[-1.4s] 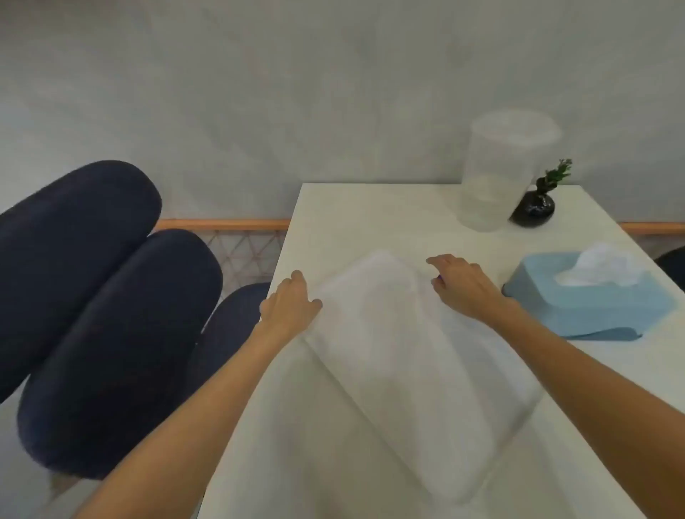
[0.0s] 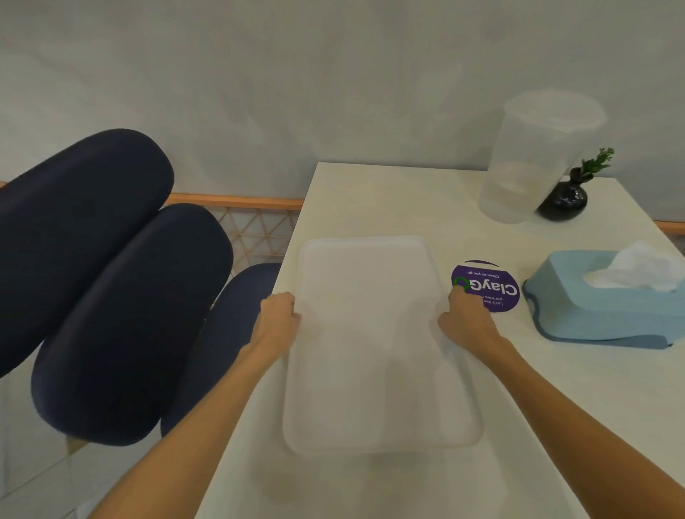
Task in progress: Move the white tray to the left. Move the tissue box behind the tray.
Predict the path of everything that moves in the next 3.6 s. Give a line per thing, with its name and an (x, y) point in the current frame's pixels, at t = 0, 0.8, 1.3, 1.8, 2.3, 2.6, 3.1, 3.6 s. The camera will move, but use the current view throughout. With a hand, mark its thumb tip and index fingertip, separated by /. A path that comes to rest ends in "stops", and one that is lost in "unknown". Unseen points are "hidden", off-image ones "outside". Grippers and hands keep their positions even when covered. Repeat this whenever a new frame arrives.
white plastic tray: (375, 332) (351, 307) (357, 305) stops
light blue tissue box: (610, 295) (610, 295) (610, 295) (626, 298) (600, 294) (548, 257) (402, 169) (362, 186)
left hand: (291, 314)/(290, 320) (278, 283)/(282, 285) (394, 251)/(392, 228) (576, 279)/(550, 268) (581, 277)/(559, 286) (521, 241)/(505, 248) (360, 155)/(361, 161) (327, 172)/(330, 180)
right hand: (454, 318)/(454, 306) (429, 303)/(430, 296) (509, 245)/(512, 230) outside (684, 274)/(668, 277) (624, 235)/(608, 236) (458, 152)/(451, 154) (403, 169)/(401, 174)

